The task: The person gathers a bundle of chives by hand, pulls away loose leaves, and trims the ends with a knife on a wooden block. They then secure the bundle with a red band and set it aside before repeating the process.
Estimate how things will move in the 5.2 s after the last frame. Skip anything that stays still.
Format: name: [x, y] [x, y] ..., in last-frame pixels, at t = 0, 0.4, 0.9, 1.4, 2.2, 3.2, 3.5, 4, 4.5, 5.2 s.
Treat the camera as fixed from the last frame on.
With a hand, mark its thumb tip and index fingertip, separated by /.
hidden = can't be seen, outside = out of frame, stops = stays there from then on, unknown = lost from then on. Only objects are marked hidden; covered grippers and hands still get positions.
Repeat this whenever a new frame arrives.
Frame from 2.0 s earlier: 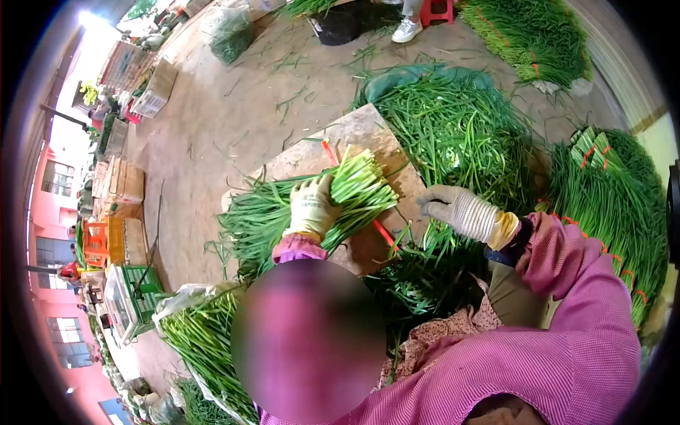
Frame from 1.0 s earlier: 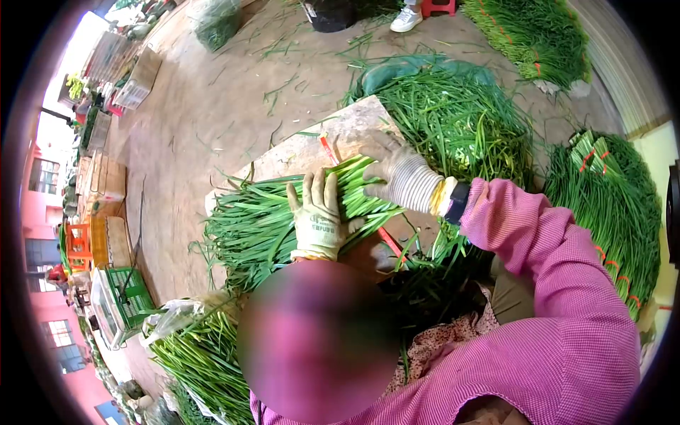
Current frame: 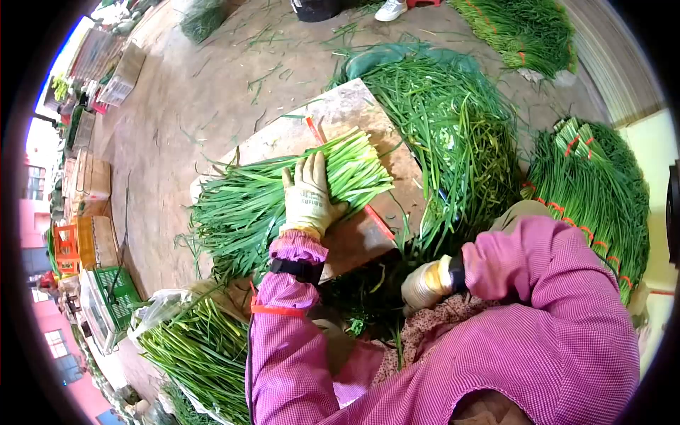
red band: [370, 211] [370, 211] [367, 210] [372, 212] [352, 219] [341, 205] stops
right hand: [400, 299]/[407, 290] [368, 239]/[390, 230] [357, 218]/[364, 218] [387, 196]/[379, 220] [341, 209]/[347, 221] [412, 123]/[418, 129] [365, 109]/[373, 96] [350, 140]/[346, 139] [340, 140]/[343, 139] [380, 83]/[377, 87]

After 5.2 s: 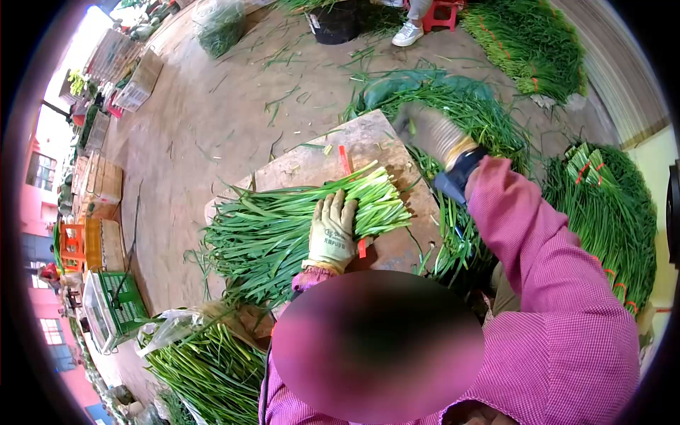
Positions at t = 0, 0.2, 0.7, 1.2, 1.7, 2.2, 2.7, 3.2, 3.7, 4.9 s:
bundle of green chives: [304, 225] [303, 224] [301, 230] [298, 236] [296, 230] [300, 249] [301, 251] [303, 248] [309, 253] [303, 245]
red band: [362, 245] [362, 245] [362, 245] [359, 244] [352, 209] [364, 233] [360, 239] [356, 245] [364, 235] [370, 235]
left hand: [369, 231]/[354, 195] [370, 233]/[351, 192] [368, 229]/[346, 192] [350, 223]/[337, 181] [358, 218]/[349, 185] [375, 236]/[353, 202] [374, 237]/[349, 198] [366, 237]/[349, 202] [370, 238]/[359, 229] [357, 204]/[356, 207]
right hand: [404, 119]/[400, 123] [417, 106]/[428, 96] [339, 175]/[345, 171] [356, 206]/[356, 200] [364, 234]/[363, 227] [369, 200]/[366, 192] [349, 221]/[357, 217] [355, 224]/[357, 217] [360, 220]/[360, 215] [363, 215]/[369, 213]

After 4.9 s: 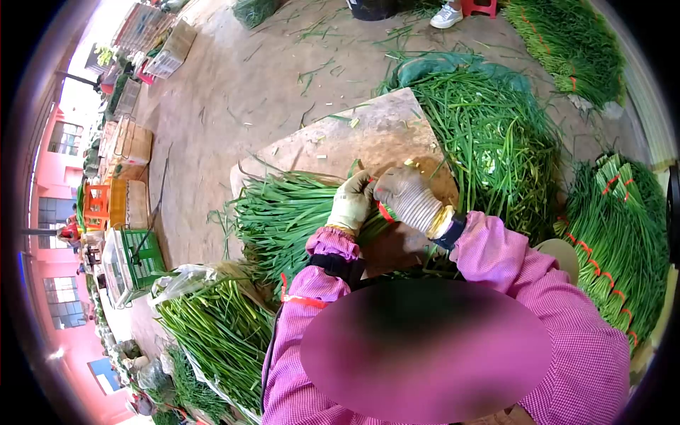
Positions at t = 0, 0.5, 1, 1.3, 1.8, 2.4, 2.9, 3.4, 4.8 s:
bundle of green chives: [319, 212] [324, 206] [331, 222] [325, 224] [318, 227] [315, 228] [320, 213] [335, 219] [326, 217]
knife with blue handle: hidden hidden hidden hidden hidden hidden hidden [469, 217] [444, 215]
left hand: [375, 178]/[374, 181] [375, 184]/[375, 179] [387, 185]/[382, 184] [396, 189]/[388, 183] [422, 204]/[419, 200] [381, 194]/[379, 191] [374, 185]/[365, 171] [405, 206]/[376, 160] [415, 215]/[396, 173]
right hand: [379, 189]/[385, 188] [370, 206]/[371, 203] [395, 233]/[380, 226] [396, 189]/[387, 180] [357, 214]/[357, 212] [368, 179]/[373, 170] [388, 236]/[387, 232] [472, 222]/[492, 208] [459, 259]/[467, 244]

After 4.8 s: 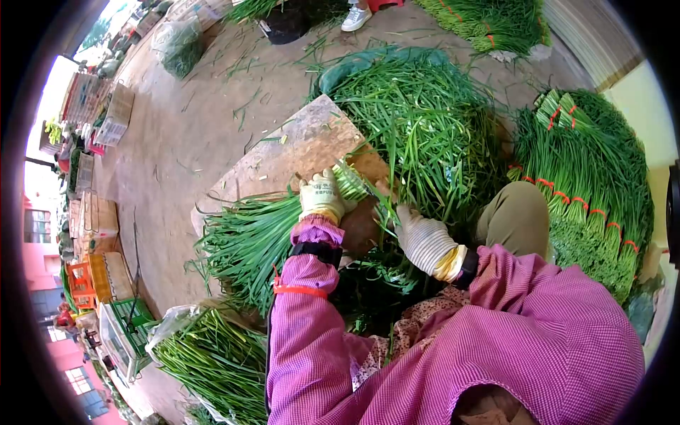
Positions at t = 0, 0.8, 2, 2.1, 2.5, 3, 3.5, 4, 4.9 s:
bundle of green chives: [276, 227] [277, 227] [268, 230] [251, 231] [325, 305] [423, 344] [409, 337] [308, 335] [313, 325]
red band: hidden hidden [313, 206] [288, 203] [210, 270] [382, 318] [355, 330] [171, 374] [175, 367]
knife with blue handle: [374, 191] [376, 176] [399, 190] [399, 194] hidden hidden hidden hidden hidden
left hand: [355, 202]/[327, 171] [351, 196]/[329, 170] [321, 205]/[292, 172] [304, 199]/[265, 166] [214, 321]/[217, 243] [359, 355]/[379, 296] [320, 362]/[339, 308] [196, 396]/[176, 348] unknown
right hand: [404, 226]/[406, 210] [379, 207]/[378, 195] [402, 207]/[411, 188] [407, 215]/[410, 192] [419, 187]/[411, 117] [353, 109]/[368, 76] [480, 331]/[442, 274] [470, 340]/[454, 323] [483, 364]/[453, 342]

